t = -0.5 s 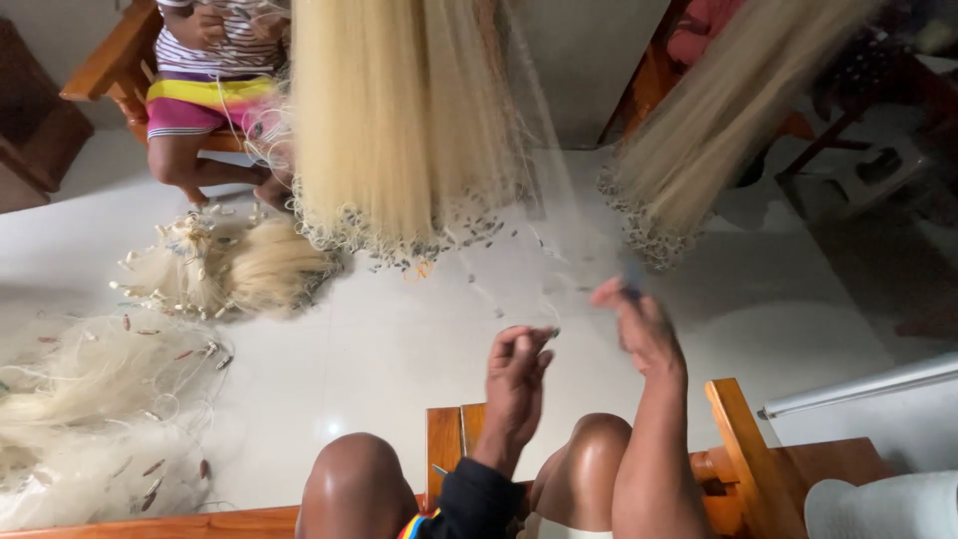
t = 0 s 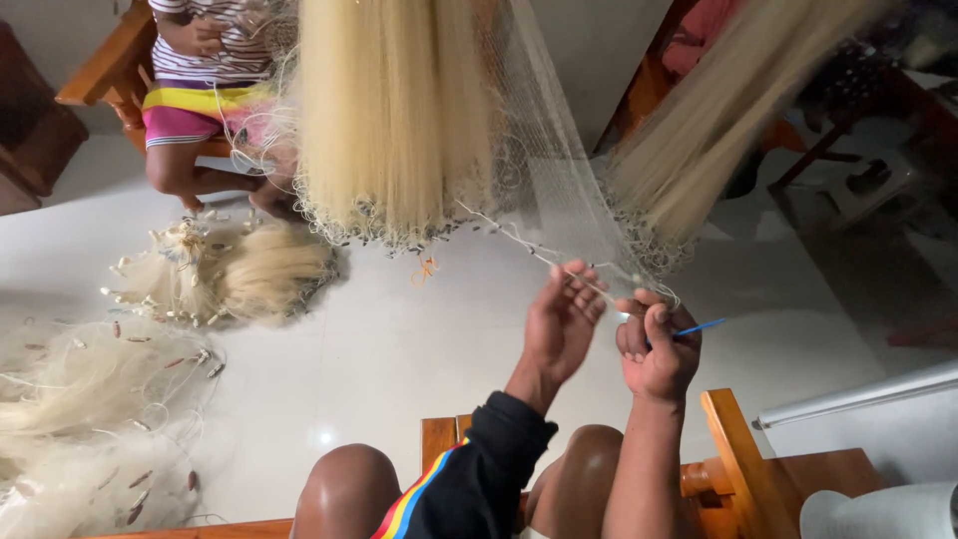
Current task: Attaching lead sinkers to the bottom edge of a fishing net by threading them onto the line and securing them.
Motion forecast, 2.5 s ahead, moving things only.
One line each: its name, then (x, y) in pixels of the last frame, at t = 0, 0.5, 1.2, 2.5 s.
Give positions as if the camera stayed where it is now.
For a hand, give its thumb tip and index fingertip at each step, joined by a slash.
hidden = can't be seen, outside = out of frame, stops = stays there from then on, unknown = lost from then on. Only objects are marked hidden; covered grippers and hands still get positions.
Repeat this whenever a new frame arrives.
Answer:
blue netting needle: (693, 329) (712, 314) (712, 306) (705, 315)
white line with lead sinkers: (584, 280) (574, 298) (587, 320) (566, 273)
left hand: (555, 270)/(578, 265) (525, 286)/(524, 285) (544, 334)/(536, 339) (580, 274)/(585, 278)
right hand: (662, 310)/(645, 295) (691, 285)/(676, 278) (693, 280)/(680, 279) (667, 302)/(686, 285)

